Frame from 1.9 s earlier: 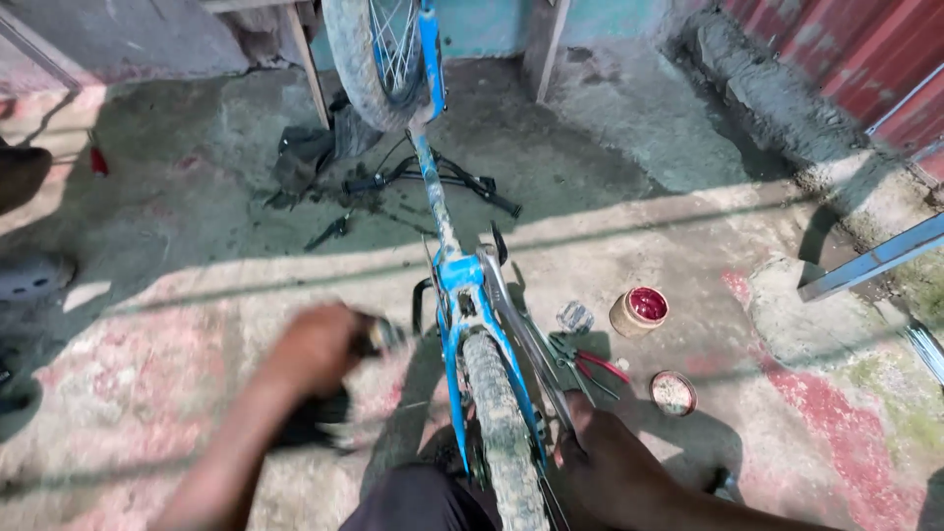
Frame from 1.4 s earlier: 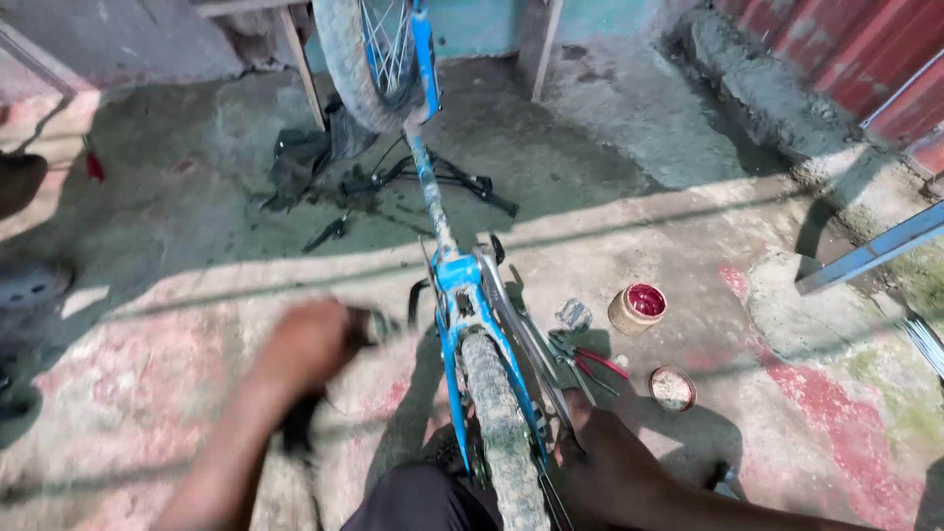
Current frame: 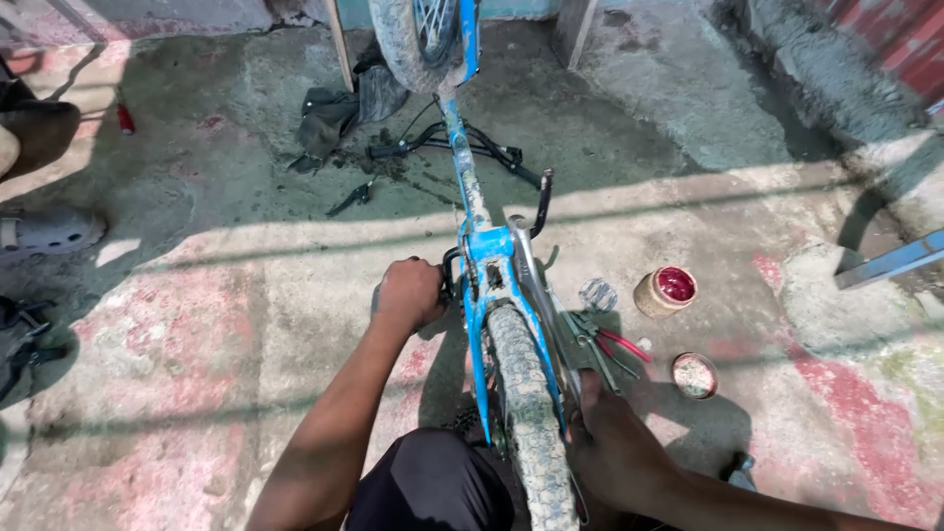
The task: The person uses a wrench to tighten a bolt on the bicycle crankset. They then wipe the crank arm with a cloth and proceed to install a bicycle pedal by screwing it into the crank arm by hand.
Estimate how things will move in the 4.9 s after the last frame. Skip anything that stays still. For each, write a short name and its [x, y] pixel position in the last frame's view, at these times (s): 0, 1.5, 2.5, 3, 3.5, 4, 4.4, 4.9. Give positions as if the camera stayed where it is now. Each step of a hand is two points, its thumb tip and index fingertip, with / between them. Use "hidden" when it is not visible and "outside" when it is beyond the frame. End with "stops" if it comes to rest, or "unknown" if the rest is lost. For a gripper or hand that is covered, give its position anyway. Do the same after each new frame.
large adjustable wrench: [546, 322] [586, 311] [567, 309] [557, 308] [552, 306] [547, 302] stops
left hand: [434, 300]/[425, 289] [452, 322]/[442, 307] [454, 252]/[454, 266] [449, 243]/[453, 288] [447, 247]/[457, 265] [448, 249]/[457, 264] [448, 249]/[457, 279] [447, 245]/[459, 284]
right hand: [577, 430]/[580, 377] [650, 419]/[618, 374] [633, 414]/[603, 364] [606, 423]/[606, 363] [605, 411]/[587, 351] [603, 404]/[591, 354] [593, 421]/[584, 357] [594, 425]/[581, 351]

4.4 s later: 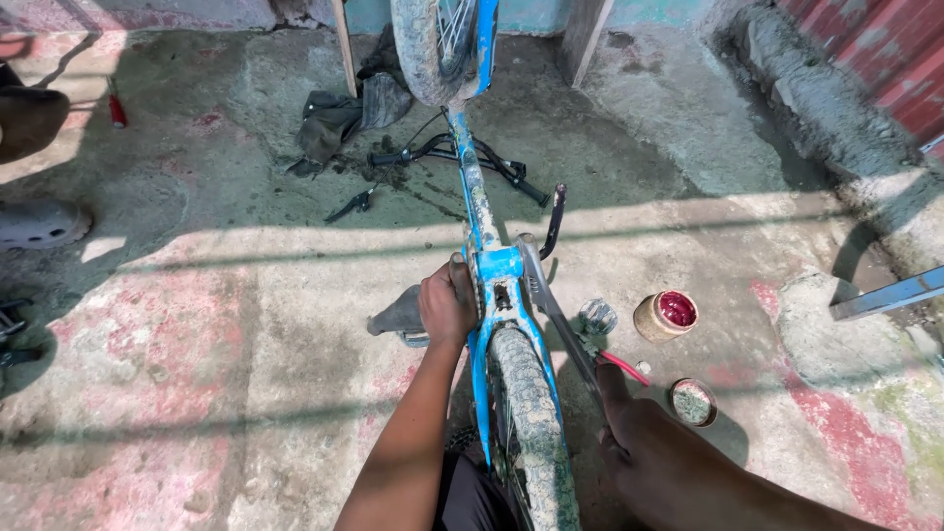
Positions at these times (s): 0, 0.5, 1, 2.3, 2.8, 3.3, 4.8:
large adjustable wrench: [565, 330] [560, 331] [560, 335] [643, 441] [636, 378] stops
silver bicycle pedal: [597, 317] [597, 317] [597, 317] [597, 317] [597, 317] [628, 307] [717, 276]
black bicycle crankset: [470, 276] [469, 275] [472, 277] [539, 275] [544, 267] [578, 235] [581, 232]
left hand: [455, 260]/[463, 290] [454, 255]/[465, 295] [456, 255]/[467, 300] [469, 267]/[473, 305] [465, 281]/[466, 293] [455, 278]/[450, 303] [449, 286]/[449, 318]
right hand: [605, 447]/[596, 378] [606, 451]/[593, 372] [603, 450]/[587, 380] [671, 510]/[677, 496] [613, 384]/[611, 357] [603, 327]/[604, 310] [710, 274]/[700, 261]

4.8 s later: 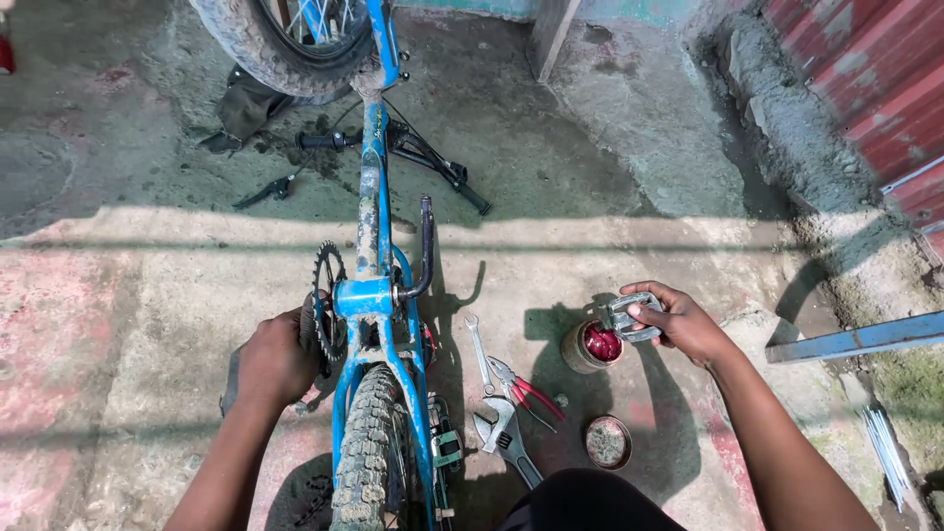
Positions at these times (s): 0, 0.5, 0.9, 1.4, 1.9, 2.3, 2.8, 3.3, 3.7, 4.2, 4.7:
silver bicycle pedal: [633, 316] [576, 269] [492, 203] [486, 204] stops
black bicycle crankset: [329, 304] [284, 281] stops
left hand: [308, 309]/[315, 344] [208, 345]/[232, 375] [178, 297]/[176, 298] [437, 260]/[402, 180] [439, 224]/[442, 196] [451, 210]/[434, 205] [448, 223]/[434, 198] [455, 209]/[434, 205] [447, 216]/[433, 201] stops
right hand: [632, 308]/[626, 291] [589, 267]/[579, 220] [499, 204]/[499, 157] [493, 194]/[479, 163] [490, 187]/[483, 175] [487, 188]/[481, 170] [488, 192]/[486, 165] [487, 189]/[484, 165] [485, 191]/[482, 160] [484, 192]/[482, 162] [485, 187]/[481, 170]

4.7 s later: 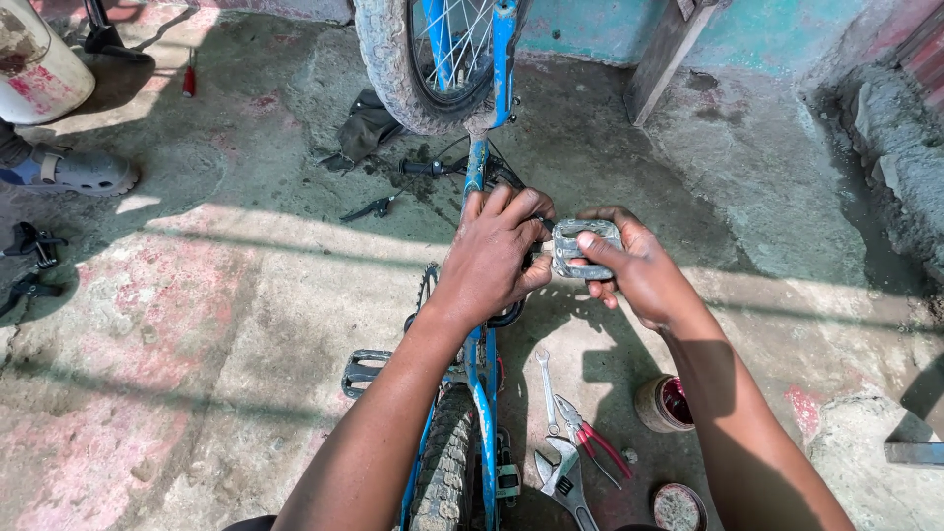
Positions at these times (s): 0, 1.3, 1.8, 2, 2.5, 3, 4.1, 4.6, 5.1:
left hand: [549, 259]/[537, 246] [549, 259]/[536, 245] [553, 251]/[533, 264] [559, 235]/[523, 268] [557, 230]/[547, 244] [546, 261]/[542, 256] [548, 261]/[541, 253] [545, 242]/[545, 254] [540, 265]/[543, 246]
right hand: [585, 235]/[582, 217] [578, 246]/[580, 217] [585, 230]/[579, 227] [586, 269]/[587, 213] [594, 225]/[585, 244] [594, 209]/[585, 250] [576, 265]/[576, 217] [586, 216]/[579, 237] [590, 220]/[584, 239]

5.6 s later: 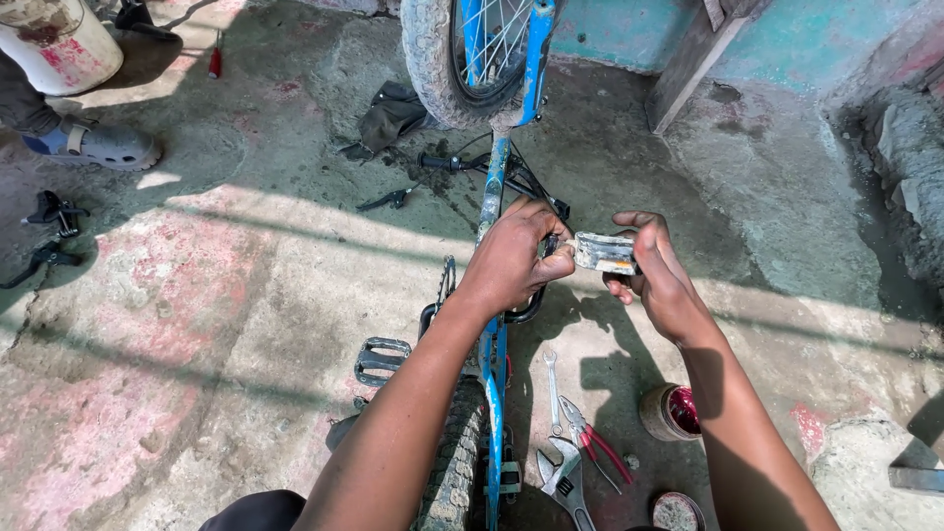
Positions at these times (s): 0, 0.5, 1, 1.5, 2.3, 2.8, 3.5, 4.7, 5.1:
left hand: [576, 252]/[556, 246] [569, 234]/[560, 263] [559, 259]/[565, 238] [568, 259]/[562, 243] [564, 252]/[560, 242] [567, 247]/[563, 240] [563, 267]/[560, 236] [565, 255]/[553, 248] [564, 255]/[562, 240]
right hand: [652, 227]/[620, 222] [640, 228]/[607, 227] [640, 214]/[610, 231] [635, 206]/[594, 240] [618, 241]/[608, 247] [622, 243]/[612, 241] [616, 250]/[607, 230] [625, 238]/[611, 236] [617, 244]/[607, 222]

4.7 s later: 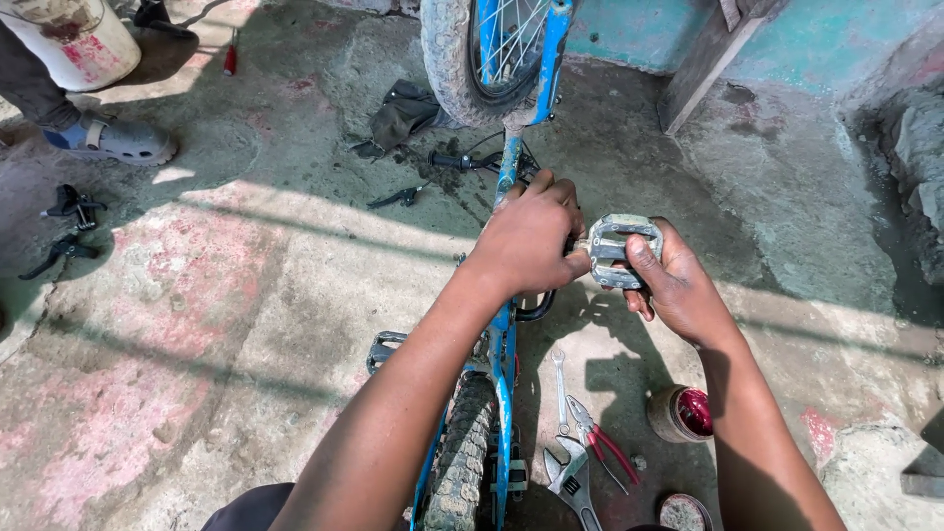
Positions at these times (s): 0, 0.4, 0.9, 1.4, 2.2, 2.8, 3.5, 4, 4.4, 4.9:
small silver spanner: [561, 391] [561, 391] [561, 391] [561, 391] [561, 391] [561, 391] [545, 400] [537, 374] hidden [429, 308]
black bicycle crankset: [459, 290] [459, 290] [459, 290] [459, 290] [459, 290] [459, 290] [457, 311] [453, 306] [445, 308] [427, 314]
left hand: [578, 253]/[566, 246] [576, 254]/[575, 239] [580, 253]/[572, 238] [578, 255]/[573, 241] [580, 264]/[575, 237] [576, 277]/[579, 241] [402, 365]/[416, 336] [402, 363]/[419, 335] [395, 361]/[417, 331] [374, 377]/[401, 345]
right hand: [638, 238]/[624, 236] [630, 244]/[621, 222] [642, 244]/[623, 224] [657, 247]/[621, 215] [634, 271]/[643, 225] [619, 354]/[641, 321] [558, 435]/[572, 431] [724, 445]/[699, 465] [637, 274]/[618, 270] [588, 300]/[586, 276]

